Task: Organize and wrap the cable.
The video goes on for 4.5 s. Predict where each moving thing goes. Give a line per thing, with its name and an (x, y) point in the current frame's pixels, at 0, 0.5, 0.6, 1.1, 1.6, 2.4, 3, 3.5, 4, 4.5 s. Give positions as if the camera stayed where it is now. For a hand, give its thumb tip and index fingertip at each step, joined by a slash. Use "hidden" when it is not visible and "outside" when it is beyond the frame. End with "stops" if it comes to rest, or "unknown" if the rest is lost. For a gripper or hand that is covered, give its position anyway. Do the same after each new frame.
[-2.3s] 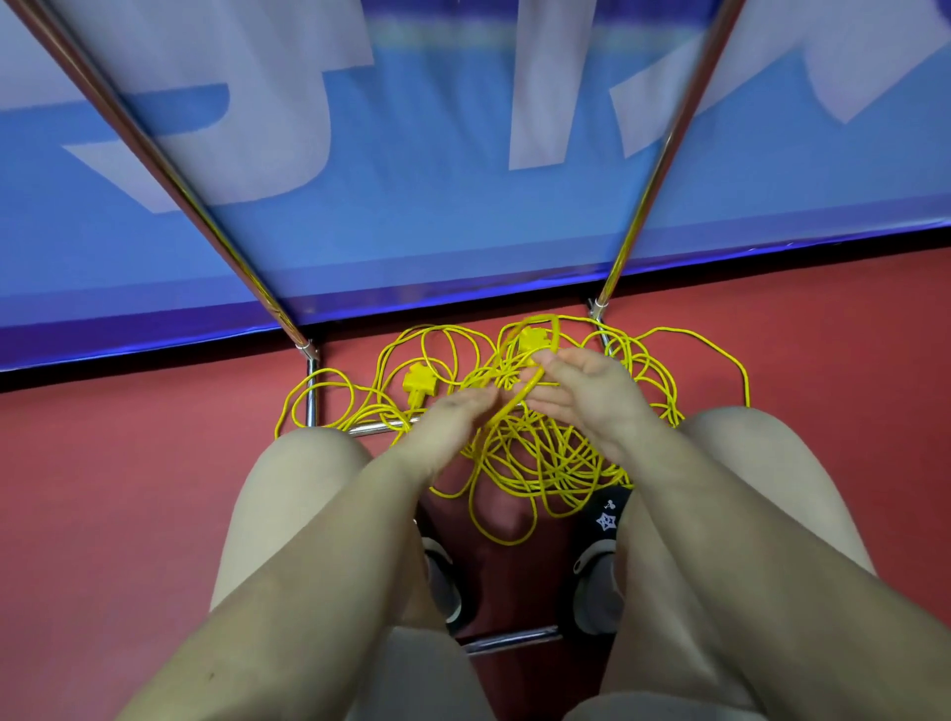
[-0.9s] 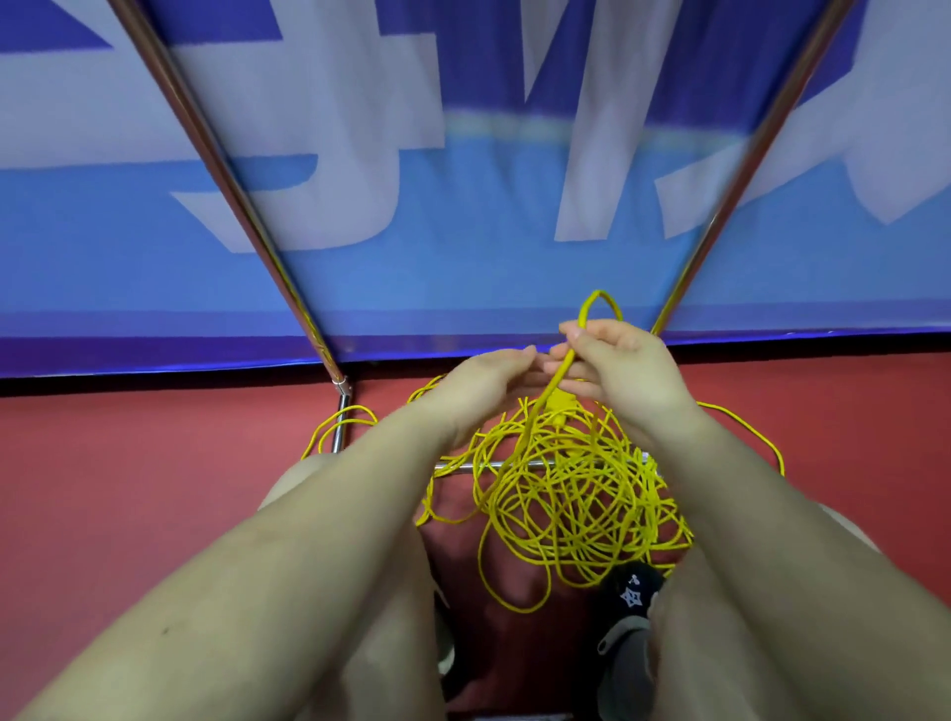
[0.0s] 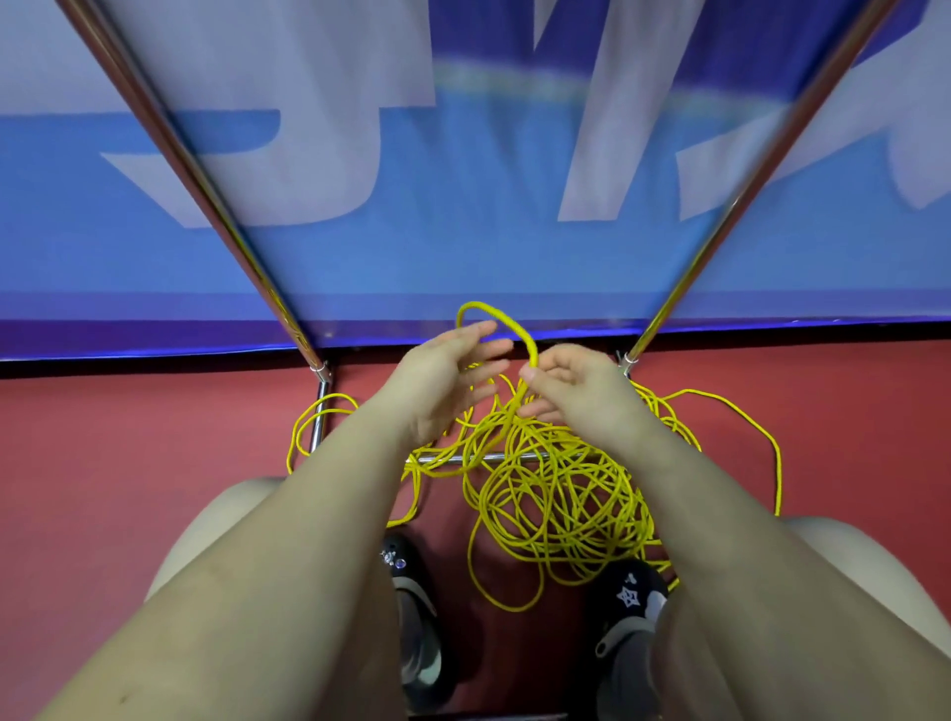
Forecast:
left hand: (482, 326)/(504, 325) (468, 354)/(483, 370) (451, 345)/(467, 358) (455, 323)/(472, 328) (515, 392)/(516, 426) (466, 309)/(482, 308) (511, 377)/(519, 388) (471, 315)/(483, 313) (516, 379)/(530, 386) (464, 312)/(482, 306)
right hand: (516, 368)/(524, 377) (510, 381)/(513, 357) (495, 418)/(499, 386) (483, 404)/(491, 398) (630, 287)/(613, 298) (501, 382)/(511, 384) (597, 310)/(590, 306) (513, 390)/(515, 395) (607, 310)/(601, 313) (521, 391)/(522, 399)

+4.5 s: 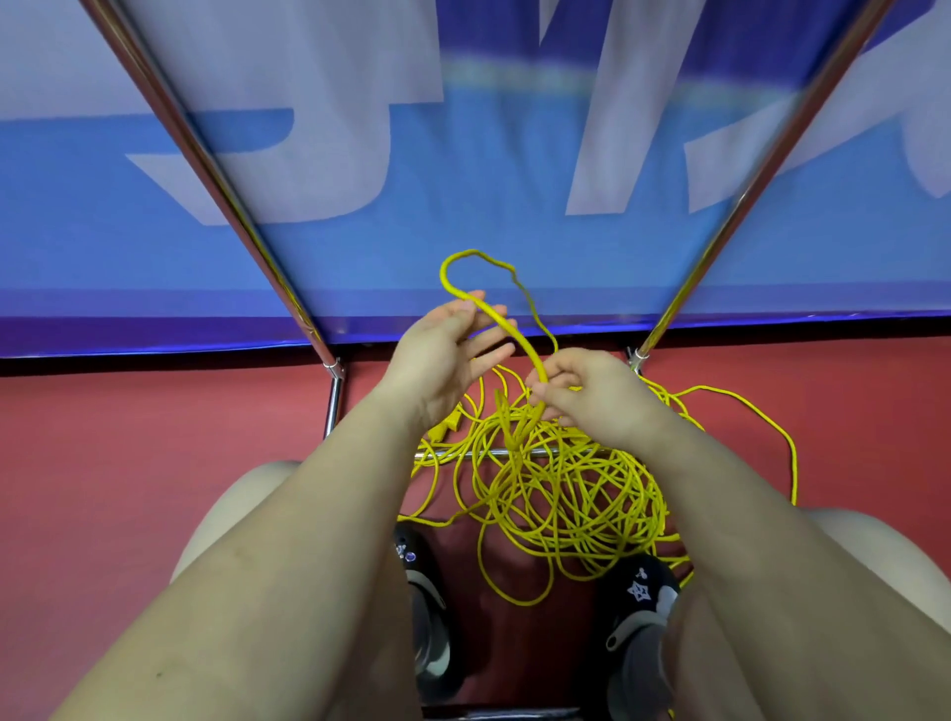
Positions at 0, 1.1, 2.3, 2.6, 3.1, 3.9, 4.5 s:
left hand: (471, 303)/(489, 296) (477, 316)/(493, 317) (558, 385)/(556, 379) (552, 362)/(546, 398) (535, 368)/(536, 371) (541, 360)/(548, 391) (494, 310)/(504, 313)
right hand: (527, 380)/(529, 388) (517, 394)/(523, 375) (556, 327)/(560, 336) (613, 302)/(609, 319) (617, 294)/(595, 310) (585, 313)/(574, 319) (512, 427)/(509, 410)

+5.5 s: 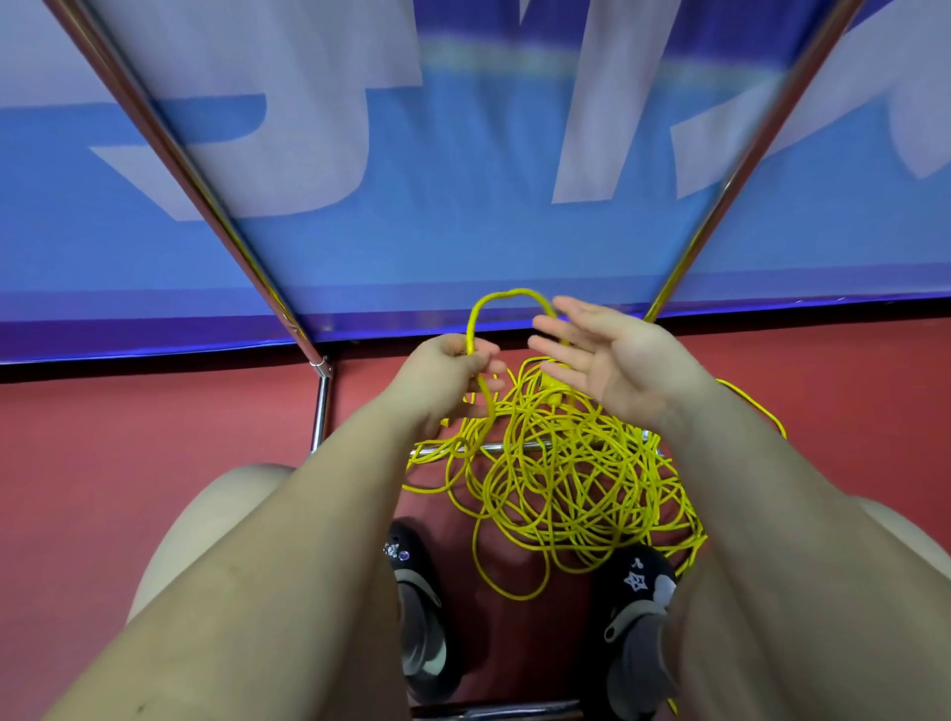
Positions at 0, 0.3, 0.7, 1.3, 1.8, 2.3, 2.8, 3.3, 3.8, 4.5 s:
left hand: (485, 348)/(500, 350) (463, 310)/(475, 314) (527, 364)/(535, 395) (449, 299)/(474, 317) (471, 302)/(497, 313) (495, 339)/(510, 355) (483, 316)/(510, 331) (479, 311)/(496, 333) (522, 342)/(542, 372) (460, 300)/(479, 314)
right hand: (562, 311)/(544, 300) (498, 397)/(496, 384) (577, 299)/(575, 309) (509, 402)/(509, 367) (524, 334)/(539, 341) (533, 346)/(535, 327) (517, 341)/(525, 354) (521, 357)/(526, 333) (568, 295)/(563, 307) (505, 416)/(509, 399)

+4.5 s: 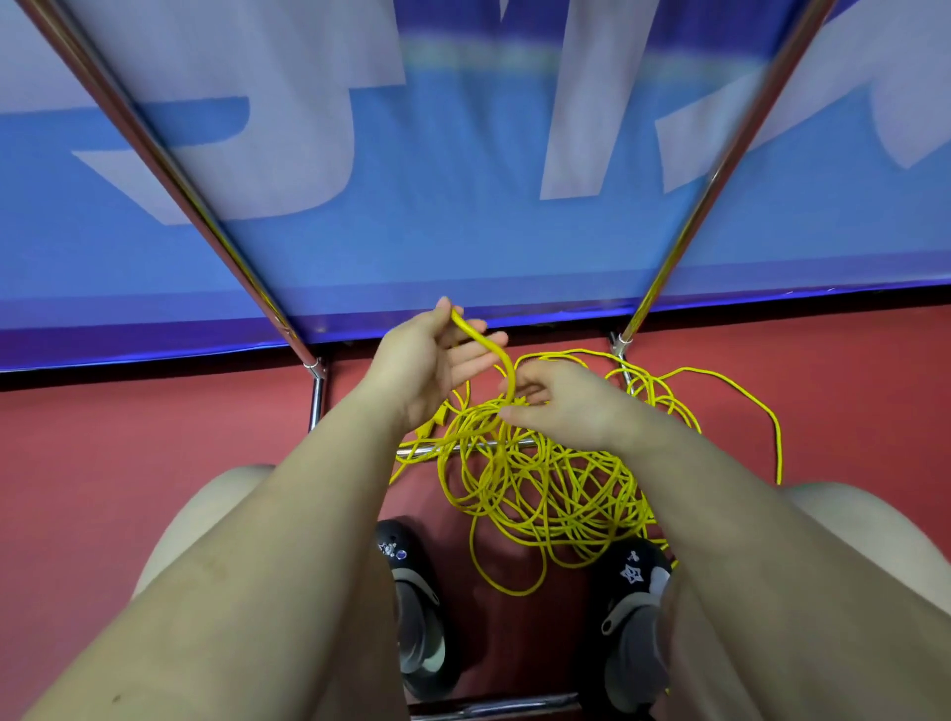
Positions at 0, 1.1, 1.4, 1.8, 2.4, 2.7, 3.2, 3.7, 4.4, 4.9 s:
left hand: (448, 299)/(466, 312) (437, 293)/(458, 296) (499, 360)/(527, 356) (461, 324)/(477, 323) (490, 333)/(519, 347) (510, 363)/(516, 386) (442, 299)/(463, 302) (500, 346)/(512, 366) (480, 306)/(497, 323) (475, 320)/(494, 338)
right hand: (495, 412)/(499, 396) (493, 372)/(497, 367) (546, 297)/(542, 305) (497, 370)/(499, 352) (527, 318)/(524, 321) (568, 297)/(569, 293) (496, 384)/(498, 376) (553, 308)/(552, 297) (513, 352)/(524, 351) (545, 303)/(541, 286)

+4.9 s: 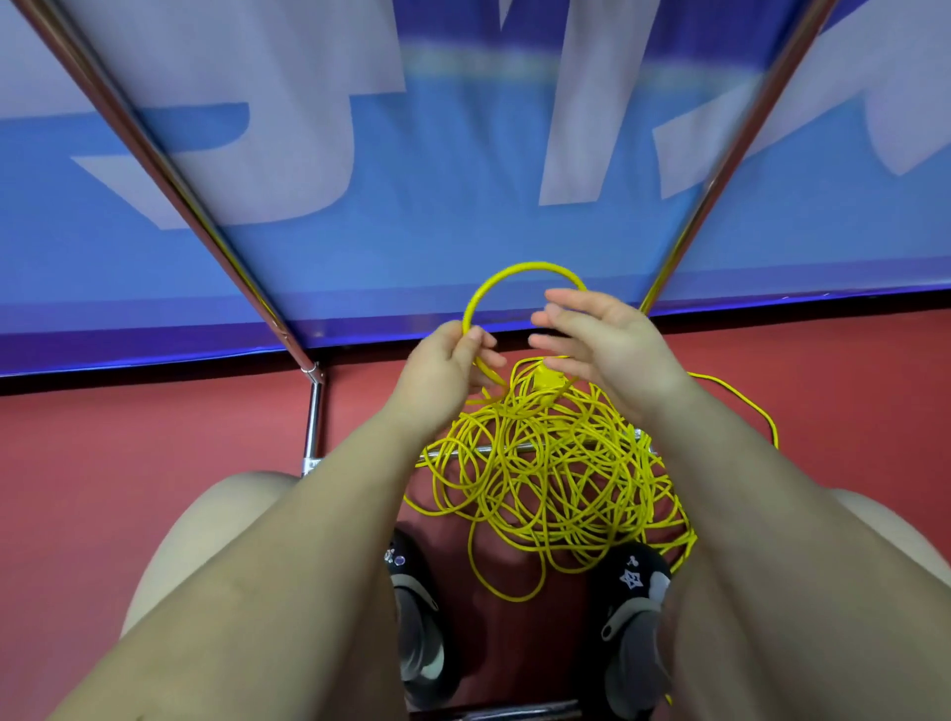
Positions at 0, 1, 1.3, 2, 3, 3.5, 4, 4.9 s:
left hand: (475, 325)/(494, 343) (510, 358)/(517, 355) (478, 316)/(480, 325) (526, 377)/(526, 392) (517, 373)/(519, 389) (452, 307)/(474, 316) (496, 328)/(522, 345) (441, 314)/(453, 316)
right hand: (546, 308)/(541, 291) (543, 310)/(537, 306) (491, 386)/(493, 372) (574, 297)/(566, 299) (567, 297)/(558, 311) (489, 399)/(491, 372) (548, 303)/(550, 316) (480, 416)/(486, 390)

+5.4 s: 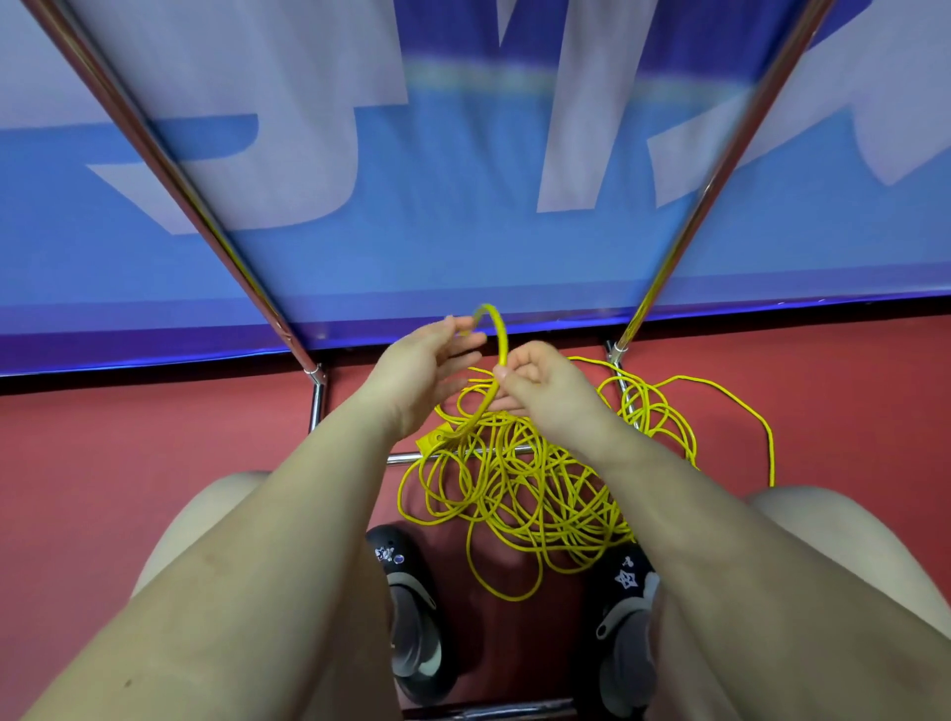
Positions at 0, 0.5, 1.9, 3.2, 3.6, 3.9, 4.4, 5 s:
yellow extension cord: (535, 473) (539, 466) (537, 466) (524, 464) (518, 467) (522, 465) (524, 468) (514, 466)
left hand: (452, 316)/(478, 322) (485, 352)/(493, 359) (461, 315)/(472, 325) (428, 345)/(404, 328) (429, 402)/(413, 349) (485, 373)/(467, 397) (465, 338)/(466, 361) (308, 298)/(326, 313)
right hand: (491, 365)/(500, 367) (535, 315)/(535, 312) (495, 385)/(499, 382) (547, 361)/(563, 385) (523, 326)/(513, 332) (525, 316)/(515, 318) (511, 345)/(517, 348) (505, 400)/(506, 392)

